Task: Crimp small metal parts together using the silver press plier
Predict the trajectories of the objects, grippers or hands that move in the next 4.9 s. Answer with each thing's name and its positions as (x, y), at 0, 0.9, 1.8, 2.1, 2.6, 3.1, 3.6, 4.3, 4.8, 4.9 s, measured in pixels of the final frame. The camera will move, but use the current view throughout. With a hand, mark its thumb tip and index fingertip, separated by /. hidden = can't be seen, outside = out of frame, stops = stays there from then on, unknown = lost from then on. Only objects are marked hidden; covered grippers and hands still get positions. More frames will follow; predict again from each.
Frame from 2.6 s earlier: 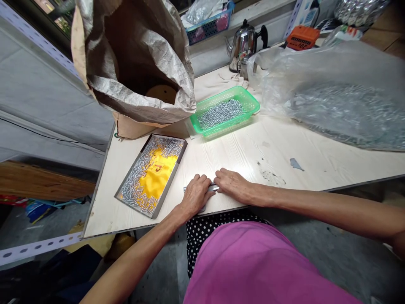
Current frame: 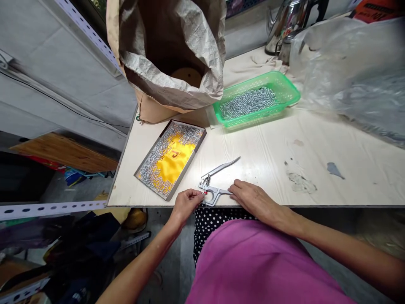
silver press plier: (215, 188) (218, 189) (219, 187) (218, 186) (218, 187) (218, 186) (229, 183) (230, 180) (213, 185) (211, 186)
left hand: (206, 194)/(203, 197) (208, 198)/(203, 200) (211, 199)/(205, 200) (214, 198)/(204, 200) (212, 197)/(203, 200) (211, 197)/(203, 201) (227, 194)/(230, 174) (232, 181)/(225, 183) (249, 213)/(247, 190) (252, 216)/(248, 191)
right hand: (233, 194)/(234, 199) (236, 193)/(233, 197) (231, 199)/(227, 180) (231, 194)/(223, 166) (231, 193)/(225, 172) (232, 192)/(225, 173) (238, 195)/(233, 168) (237, 179)/(236, 183) (234, 162)/(236, 162) (231, 157)/(233, 158)

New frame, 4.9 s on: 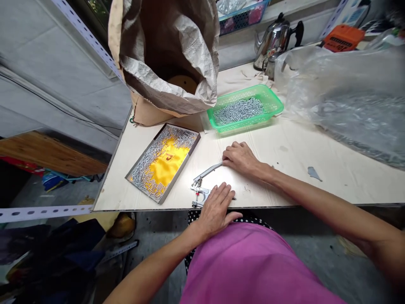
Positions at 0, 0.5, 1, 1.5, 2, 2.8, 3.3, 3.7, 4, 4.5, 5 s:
silver press plier: (204, 188) (206, 177) (211, 178) (210, 181) (211, 190) (218, 187) stops
small metal pin: hidden hidden hidden hidden hidden (215, 191) (209, 200) stops
left hand: (243, 217)/(239, 194) (243, 221)/(235, 195) (250, 205)/(244, 178) (238, 186)/(241, 178) (235, 188)/(236, 180) (222, 195)/(219, 194) (214, 197)/(207, 202) (215, 197)/(207, 202) (215, 197)/(208, 203) (213, 198)/(208, 203) (211, 198)/(207, 206)
right hand: (223, 161)/(225, 162) (194, 202)/(196, 202) (227, 107)/(226, 114) (161, 154)/(161, 158) (170, 155)/(169, 156) (216, 187)/(214, 189) (233, 174)/(228, 173) (231, 173)/(228, 172) (229, 169)/(227, 168) (226, 192)/(215, 165) (226, 189)/(214, 169)

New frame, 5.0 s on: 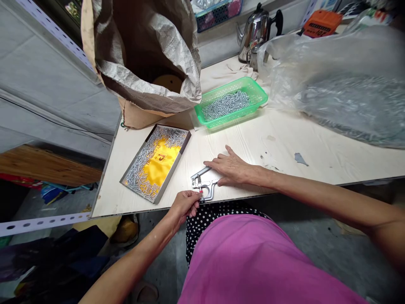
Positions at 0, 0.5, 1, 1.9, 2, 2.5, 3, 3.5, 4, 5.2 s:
silver press plier: (209, 182) (216, 177) (220, 174) (209, 172) (209, 181) (208, 169) (205, 169) (203, 182) (204, 179) (210, 180)
left hand: (203, 194)/(200, 201) (214, 185)/(215, 165) (223, 181)/(217, 174) (234, 191)/(229, 172) (247, 202)/(240, 180) (249, 205)/(239, 183) (257, 216)/(247, 189) (160, 146)/(163, 150) (160, 148)/(163, 150) (204, 189)/(200, 192)
right hand: (218, 183)/(204, 165) (226, 183)/(209, 160) (229, 176)/(230, 172) (224, 163)/(225, 162) (223, 158)/(224, 159) (196, 199)/(195, 197) (192, 190)/(193, 192) (202, 114)/(197, 104) (216, 185)/(212, 185) (227, 181)/(224, 186)

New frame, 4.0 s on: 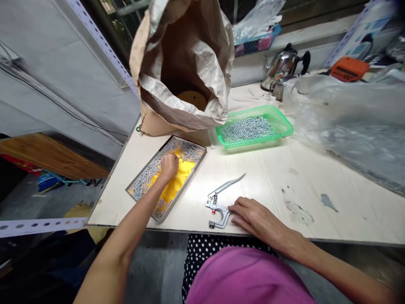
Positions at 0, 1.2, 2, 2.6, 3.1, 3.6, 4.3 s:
silver press plier: (223, 206) (227, 207) (230, 209) (227, 209) (236, 209) (242, 203) (245, 203)
left hand: (175, 160)/(177, 162) (220, 216)/(213, 219) (222, 221)/(215, 227) (223, 221)/(215, 227) (234, 216)/(240, 194) (248, 215)/(239, 197) (248, 209)/(242, 202)
right hand: (235, 216)/(229, 214) (246, 212)/(241, 217) (237, 217)/(232, 193) (240, 214)/(227, 187) (242, 214)/(229, 186) (253, 215)/(251, 195) (248, 204)/(251, 205)

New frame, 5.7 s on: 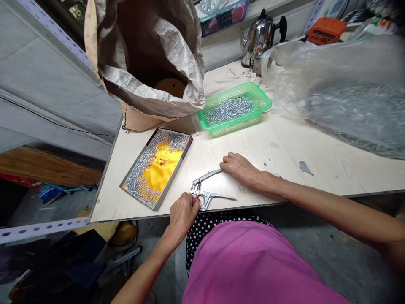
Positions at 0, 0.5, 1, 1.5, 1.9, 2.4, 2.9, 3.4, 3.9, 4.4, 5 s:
silver press plier: (207, 192) (203, 188) (204, 196) (214, 171) (224, 179) (211, 179) (222, 180) (223, 181) (223, 181) (223, 182) (223, 185)
small metal pin: hidden hidden hidden hidden hidden hidden (189, 169) (212, 190) (214, 192) (214, 195) (216, 199)
left hand: (196, 199)/(194, 206) (233, 215)/(227, 195) (248, 224)/(237, 196) (257, 218)/(243, 187) (225, 184)/(224, 171) unknown
right hand: (224, 167)/(226, 171) (225, 168)/(225, 172) (202, 191)/(205, 192) (191, 188)/(193, 190) (207, 116)/(207, 118) (215, 177)/(215, 182) (233, 189)/(229, 187) (237, 187)/(234, 185) (237, 188)/(233, 184) (234, 190)/(230, 172) (241, 190)/(225, 166)

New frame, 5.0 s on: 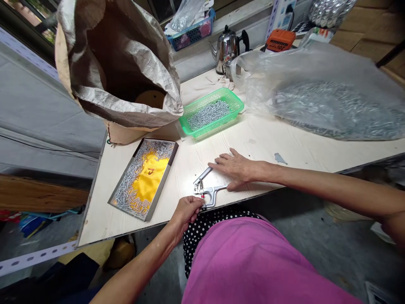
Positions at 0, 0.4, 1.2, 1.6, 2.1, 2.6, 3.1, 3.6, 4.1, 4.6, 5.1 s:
silver press plier: (211, 187) (210, 187) (219, 182) (219, 183) (205, 188) (204, 178) (203, 191) (203, 191) (206, 189) stops
small metal pin: hidden hidden hidden hidden hidden hidden hidden hidden (177, 180) (197, 201) (198, 202)
left hand: (208, 200)/(202, 205) (204, 198)/(202, 199) (220, 190)/(218, 180) (218, 186)/(216, 184) (243, 211)/(235, 188) (246, 216)/(234, 193) (150, 166)/(154, 170) (153, 163)/(155, 165) (176, 181)/(176, 181) (201, 198)/(197, 204) (204, 203)/(195, 209)
right hand: (227, 188)/(209, 168) (227, 186)/(212, 171) (229, 187)/(225, 176) (224, 184)/(225, 182) (216, 164)/(218, 164) (194, 205)/(197, 205) (187, 116)/(184, 111) (210, 182)/(208, 183) (225, 190)/(224, 195) stops

